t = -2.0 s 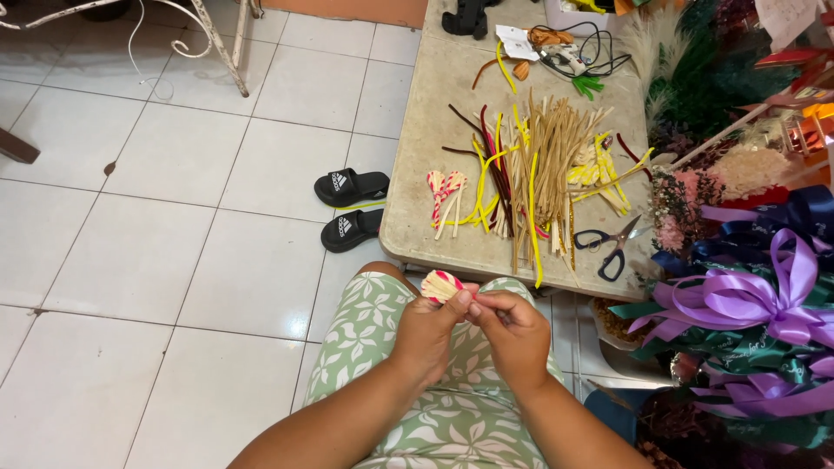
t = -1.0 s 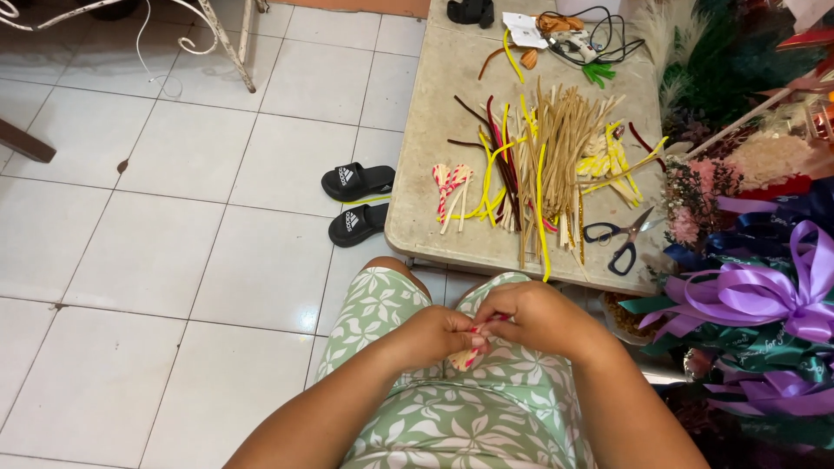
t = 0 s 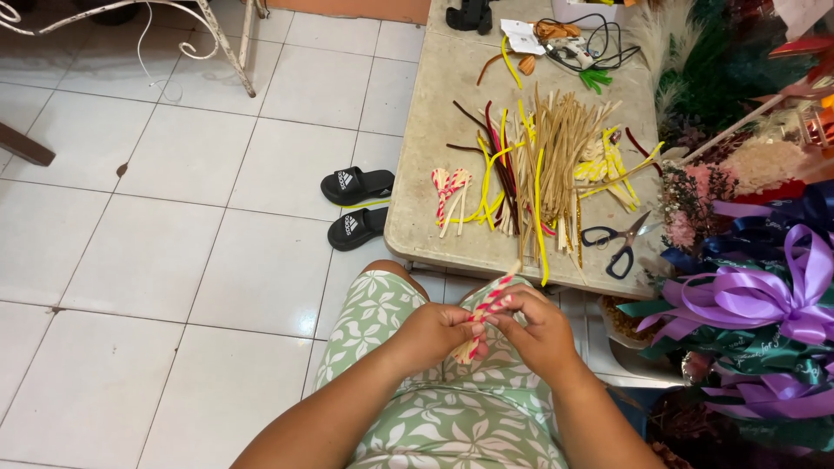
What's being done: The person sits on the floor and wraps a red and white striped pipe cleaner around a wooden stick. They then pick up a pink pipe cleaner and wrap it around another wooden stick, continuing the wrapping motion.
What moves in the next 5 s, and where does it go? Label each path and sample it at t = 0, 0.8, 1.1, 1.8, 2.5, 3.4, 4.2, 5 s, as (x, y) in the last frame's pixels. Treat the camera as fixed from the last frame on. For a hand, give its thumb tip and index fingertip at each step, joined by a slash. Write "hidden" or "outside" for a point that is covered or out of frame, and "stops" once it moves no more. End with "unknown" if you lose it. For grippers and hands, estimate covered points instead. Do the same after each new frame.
red and cream striped pipe cleaner petal: (480, 320) (487, 326) (484, 316) (472, 326) (466, 313) (471, 329) (501, 334) (483, 320)
left hand: (491, 336)/(492, 339) (482, 342)/(486, 343) (485, 332)/(489, 333) (478, 335)/(463, 354) (473, 330)/(466, 351) (467, 326)/(467, 337) (483, 336)/(472, 346) (480, 331)/(472, 338)
right hand: (485, 315)/(491, 309) (486, 323)/(487, 317) (498, 323)/(501, 301) (486, 329)/(488, 331) (486, 327)/(476, 321) (476, 323)/(475, 329) (498, 332)/(502, 334) (502, 325)/(483, 314)

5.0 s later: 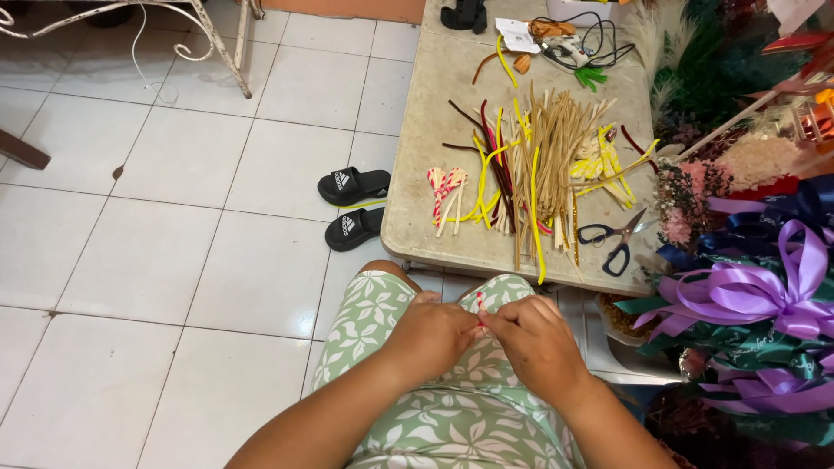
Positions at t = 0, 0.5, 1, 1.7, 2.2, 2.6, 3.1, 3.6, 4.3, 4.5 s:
red and cream striped pipe cleaner petal: (481, 319) (474, 328) (469, 359) (468, 361) (482, 331) (480, 327) (498, 358) (487, 300) (501, 316) (492, 305)
left hand: (478, 330)/(470, 338) (471, 329)/(456, 342) (477, 349)/(470, 366) (484, 349)/(486, 363) (458, 333)/(468, 329) (454, 330)/(463, 324) (468, 327)/(473, 325) (488, 321)/(495, 301) (484, 332)/(477, 334) (482, 323)/(484, 331)
right hand: (499, 324)/(481, 314) (484, 334)/(474, 323) (484, 350)/(481, 338) (508, 347)/(487, 337) (489, 332)/(485, 326) (482, 332)/(481, 320) (483, 342)/(479, 344) (498, 321)/(488, 313) (493, 311)/(502, 318) (500, 309)/(506, 286)

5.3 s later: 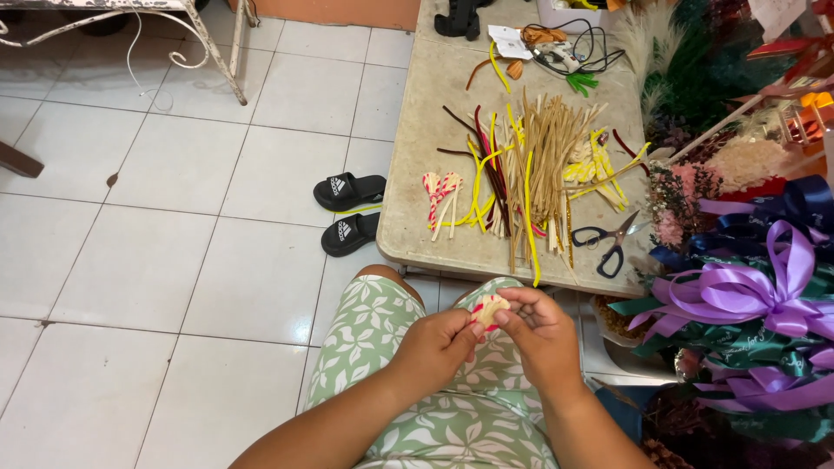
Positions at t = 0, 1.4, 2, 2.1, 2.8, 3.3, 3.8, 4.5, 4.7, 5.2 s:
red and cream striped pipe cleaner petal: (487, 313) (482, 311) (482, 316) (482, 312) (481, 314) (447, 281) (449, 279) (431, 268) (465, 240) (438, 188)
left hand: (477, 327)/(476, 347) (478, 322)/(484, 325) (481, 327)/(478, 338) (480, 323)/(486, 326) (481, 331)/(488, 334) (457, 293)/(463, 289) (456, 292)/(460, 291) (432, 280)/(423, 259) (425, 284)/(414, 264) (441, 302)/(440, 285)
right hand: (497, 314)/(501, 294) (496, 324)/(498, 296) (495, 328)/(501, 303) (497, 326)/(499, 297) (493, 301)/(492, 280) (457, 322)/(458, 317) (457, 326)/(453, 333) (458, 320)/(452, 329) (467, 278)/(457, 278) (456, 222)/(467, 214)

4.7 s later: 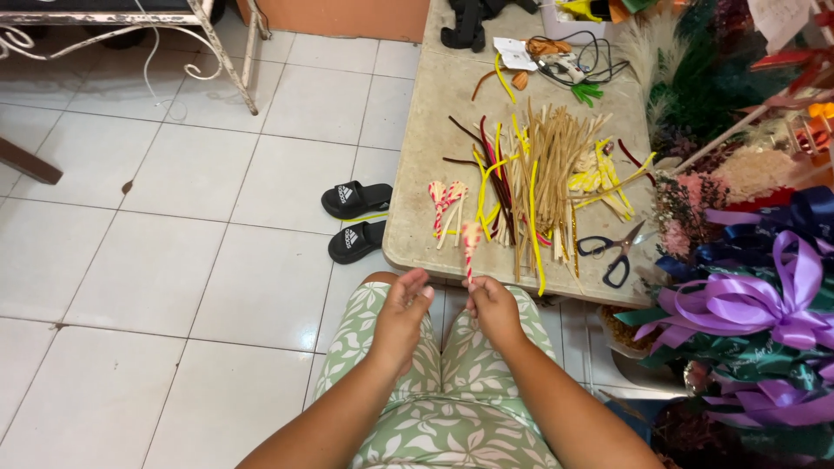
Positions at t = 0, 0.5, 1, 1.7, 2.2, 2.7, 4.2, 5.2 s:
red and cream striped pipe cleaner petal: (470, 248) (445, 196) stops
pink pipe cleaner: (543, 240) (543, 240) (543, 240) (543, 240) (543, 240) (543, 240) (533, 227) (561, 240)
long yellow pipe cleaner: (532, 227) (532, 227) (533, 197) (520, 193) (513, 206) (531, 198) (481, 211) (481, 211)
left hand: (431, 291)/(420, 271) (446, 310)/(446, 292) (458, 328)/(465, 320) (458, 331)/(465, 326) (459, 336)/(466, 333) (458, 335)/(465, 333) (429, 308)/(431, 302) (460, 321)/(470, 305)
right hand: (473, 286)/(462, 286) (462, 229)/(473, 222) (502, 264)/(507, 248) (507, 240)/(513, 231) (522, 271)/(521, 260) (506, 240)/(514, 223) (542, 257)/(535, 251) (612, 282)/(607, 272)

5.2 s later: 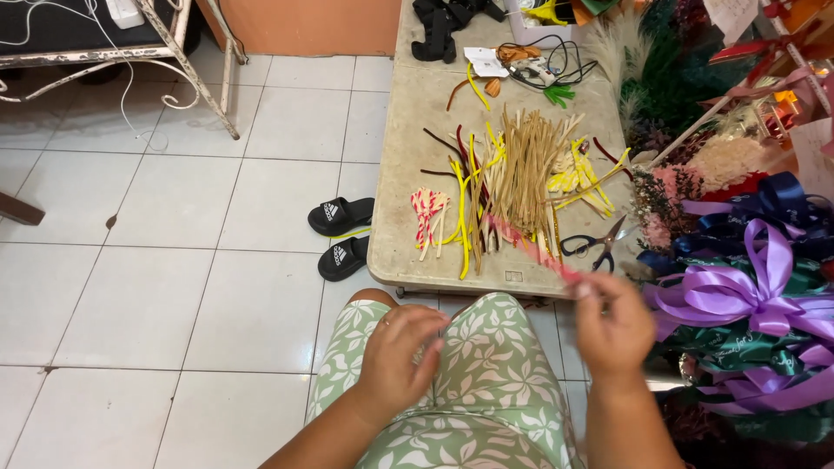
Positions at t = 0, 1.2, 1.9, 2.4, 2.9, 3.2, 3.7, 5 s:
pink pipe cleaner: (532, 250) (473, 353) (325, 298) (333, 323) (317, 336) (328, 337) (341, 350) (353, 351)
left hand: (438, 340)/(448, 323) (459, 364)/(450, 364) (231, 258)/(265, 259) (270, 250)/(289, 264) (264, 284)/(294, 294) (291, 287)/(319, 296) (309, 294)/(339, 304) (329, 293)/(355, 306)
right hand: (588, 287)/(583, 277) (492, 346)/(487, 351) (439, 382)/(433, 358) (440, 377)/(436, 380) (503, 257)/(501, 251) (477, 249)/(476, 239) (455, 255)/(461, 233) (562, 239)/(565, 241)

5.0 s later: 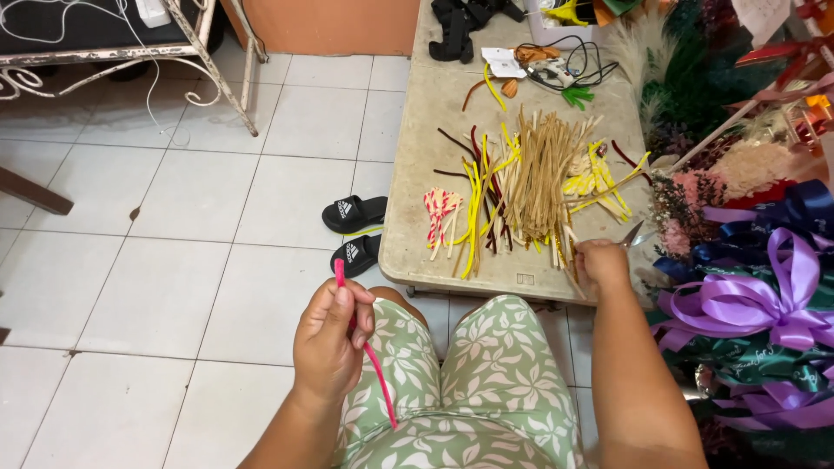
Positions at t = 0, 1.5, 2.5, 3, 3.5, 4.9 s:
pink pipe cleaner: (365, 347) (460, 347) (469, 355) (468, 351) (470, 354) (453, 379)
cream pipe cleaner: (571, 236) (467, 352) (470, 359) (476, 351) (472, 348) (480, 376)
left hand: (343, 289)/(368, 302) (448, 358)/(455, 357) (462, 357)/(477, 362) (463, 359)/(466, 355) (455, 359)/(449, 364) (472, 380)/(472, 384)
right hand: (579, 242)/(581, 244) (470, 351)/(476, 329) (476, 358)/(482, 350) (476, 357)/(483, 336) (479, 359)/(478, 351) (489, 380)/(483, 370)

